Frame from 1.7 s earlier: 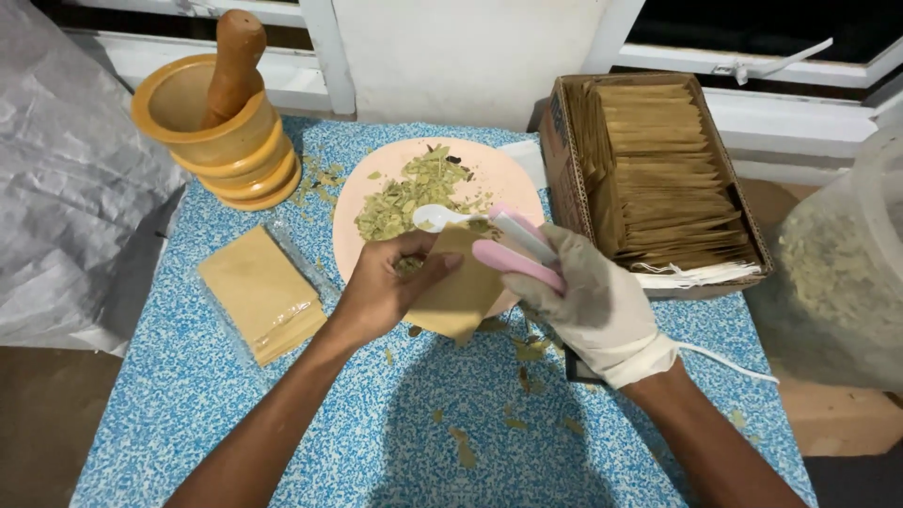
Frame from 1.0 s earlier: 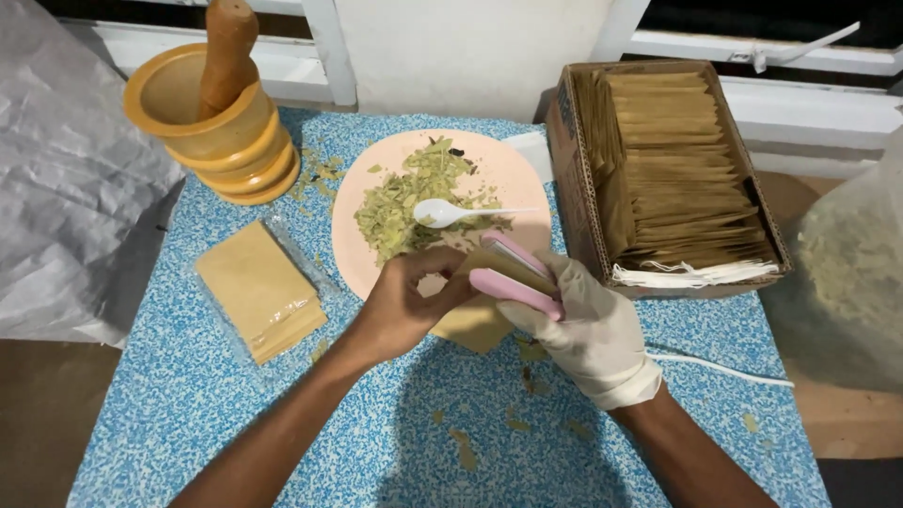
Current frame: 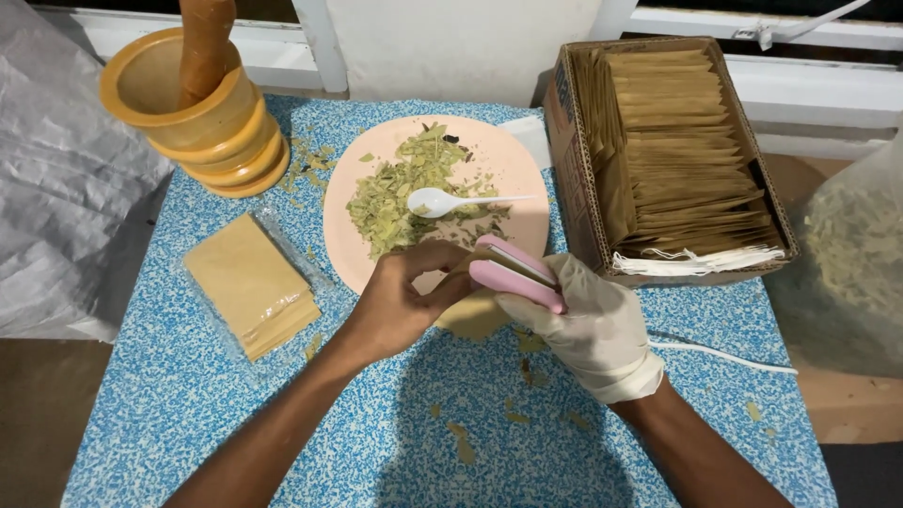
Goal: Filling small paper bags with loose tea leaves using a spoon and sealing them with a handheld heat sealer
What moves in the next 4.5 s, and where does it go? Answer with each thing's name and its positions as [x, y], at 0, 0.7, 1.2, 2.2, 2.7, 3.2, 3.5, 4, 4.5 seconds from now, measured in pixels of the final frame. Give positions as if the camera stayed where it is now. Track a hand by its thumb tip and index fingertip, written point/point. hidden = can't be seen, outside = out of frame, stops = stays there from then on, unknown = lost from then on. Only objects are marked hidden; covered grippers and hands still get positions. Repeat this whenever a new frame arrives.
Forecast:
small brown paper bag: [477, 305] [478, 304] [478, 306] [481, 306] [482, 306] [485, 303] [489, 290] stops
pink handheld heat sealer: [518, 274] [518, 275] [520, 275] [523, 277] [526, 275] [534, 271] stops
left hand: [476, 281]/[486, 268] [480, 287]/[490, 267] [480, 285]/[491, 267] [485, 284]/[493, 272] [486, 280]/[488, 282] [489, 281]/[484, 287] [488, 287]/[481, 294] [484, 302]/[478, 300] [490, 297]/[481, 299]
right hand: [501, 292]/[505, 251] [512, 301]/[531, 278] [515, 299]/[538, 273] [518, 296]/[533, 293] [511, 299]/[535, 291] [521, 293]/[545, 288] [527, 285]/[549, 282] stops

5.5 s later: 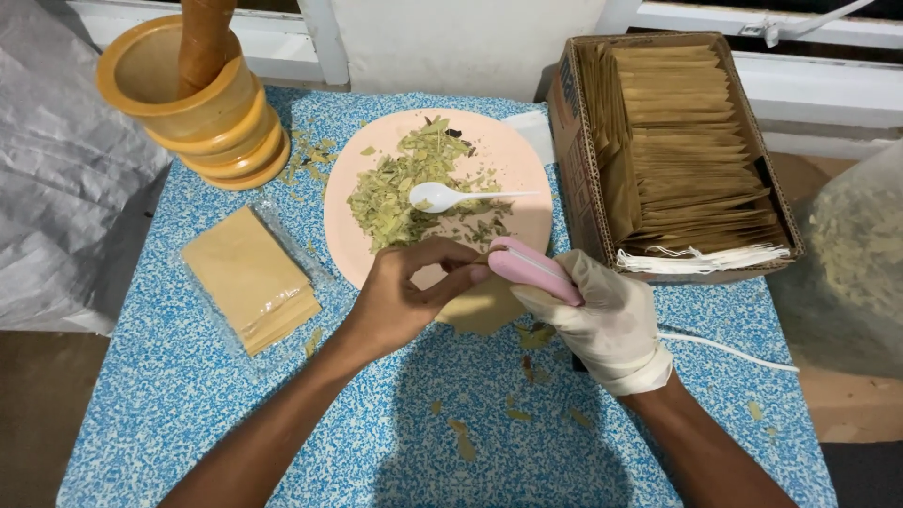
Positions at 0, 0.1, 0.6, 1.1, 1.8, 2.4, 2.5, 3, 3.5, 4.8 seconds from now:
left hand: [485, 273]/[490, 265] [479, 268]/[487, 263] [475, 266]/[487, 259] [474, 265]/[486, 256] [471, 265]/[484, 258] [472, 263]/[482, 261] [471, 262]/[482, 260] [472, 261]/[483, 261] [472, 263]/[478, 264] [474, 266]/[470, 266]
right hand: [510, 294]/[540, 292] [510, 294]/[539, 289] [505, 293]/[536, 288] [514, 297]/[544, 295] [509, 303]/[541, 297] [515, 306]/[542, 298] [514, 306]/[536, 300] [509, 292]/[539, 290] [522, 285]/[547, 282] [527, 283]/[553, 279]

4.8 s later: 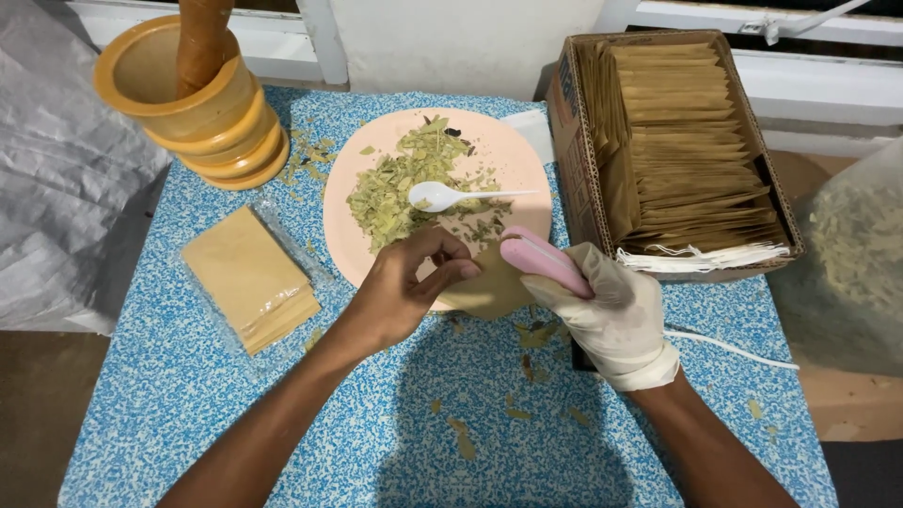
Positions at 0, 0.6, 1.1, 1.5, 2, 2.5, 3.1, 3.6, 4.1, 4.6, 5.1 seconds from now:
left hand: [472, 265]/[468, 265] [483, 275]/[480, 269] [486, 286]/[484, 282] [490, 291]/[472, 300] [490, 286]/[466, 307] [489, 280]/[486, 279] [488, 281]/[478, 280] [491, 285]/[469, 284] [491, 291]/[461, 287] [494, 307]/[474, 295] [497, 305]/[486, 283]

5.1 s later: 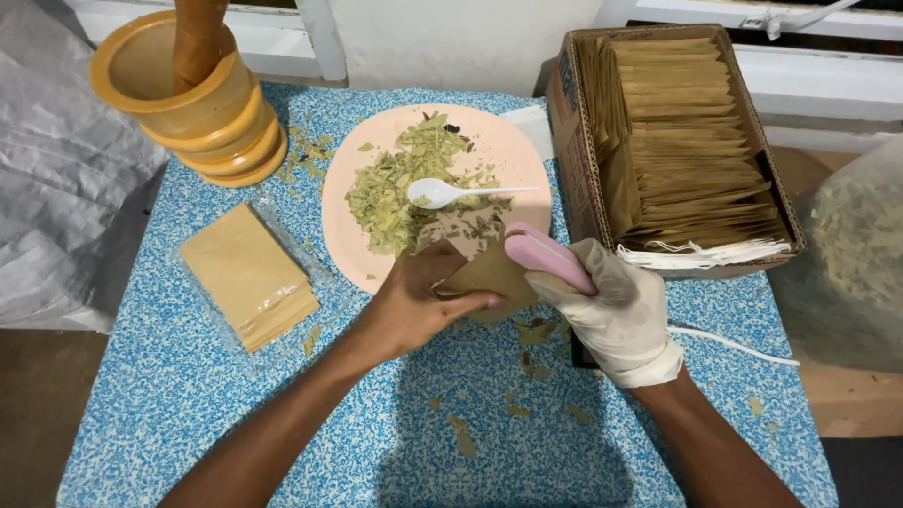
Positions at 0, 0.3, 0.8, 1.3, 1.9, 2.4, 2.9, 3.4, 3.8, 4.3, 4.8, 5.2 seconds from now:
left hand: [497, 302]/[486, 281] [492, 307]/[481, 283] [493, 307]/[484, 279] [490, 293]/[482, 284] [494, 289]/[486, 285] [487, 274]/[487, 267] [476, 266]/[488, 261] [476, 265]/[487, 259] [479, 264]/[482, 268] [477, 265]/[469, 275] [468, 262]/[467, 277] [471, 261]/[469, 279]
right hand: [541, 278]/[559, 270] [540, 277]/[560, 266] [541, 278]/[562, 264] [531, 279]/[557, 269] [528, 282]/[557, 280] [528, 277]/[553, 279] [529, 282]/[554, 280] [529, 282]/[552, 277] [538, 277]/[557, 269] [537, 276]/[560, 263] [542, 267]/[566, 259] [548, 266]/[573, 257]

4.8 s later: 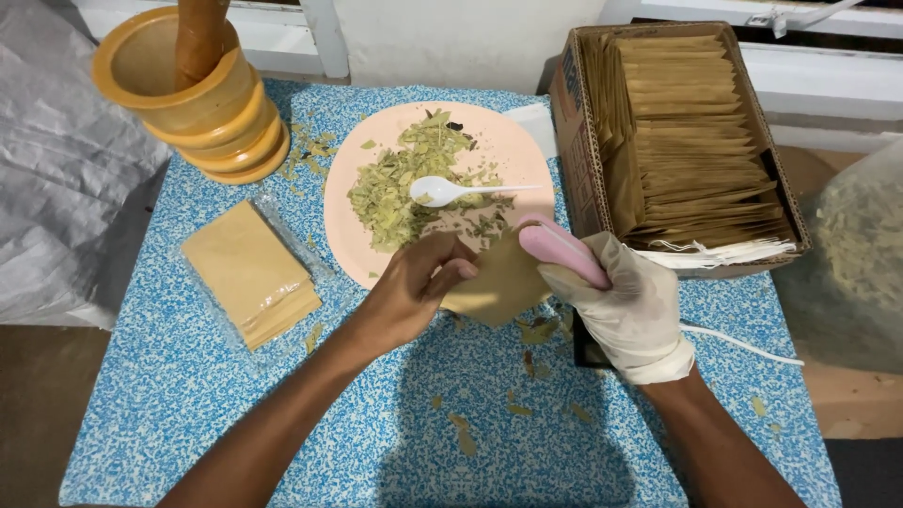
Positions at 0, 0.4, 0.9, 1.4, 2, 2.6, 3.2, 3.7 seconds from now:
pink handheld heat sealer: [563, 253] [561, 253] [550, 257] [540, 262] [545, 262] [537, 248] [652, 320] [690, 332]
left hand: [469, 261]/[468, 276] [471, 260]/[470, 278] [474, 261]/[486, 268] [473, 261]/[491, 255] [489, 277]/[492, 273] [478, 258]/[484, 273] [463, 249]/[466, 271] [464, 252]/[475, 261]
right hand: [543, 265]/[567, 258] [549, 265]/[574, 256] [529, 273]/[556, 266] [527, 280]/[552, 275] [532, 279]/[556, 279] [524, 273]/[547, 263] [627, 358]/[624, 278] [687, 366]/[711, 305]

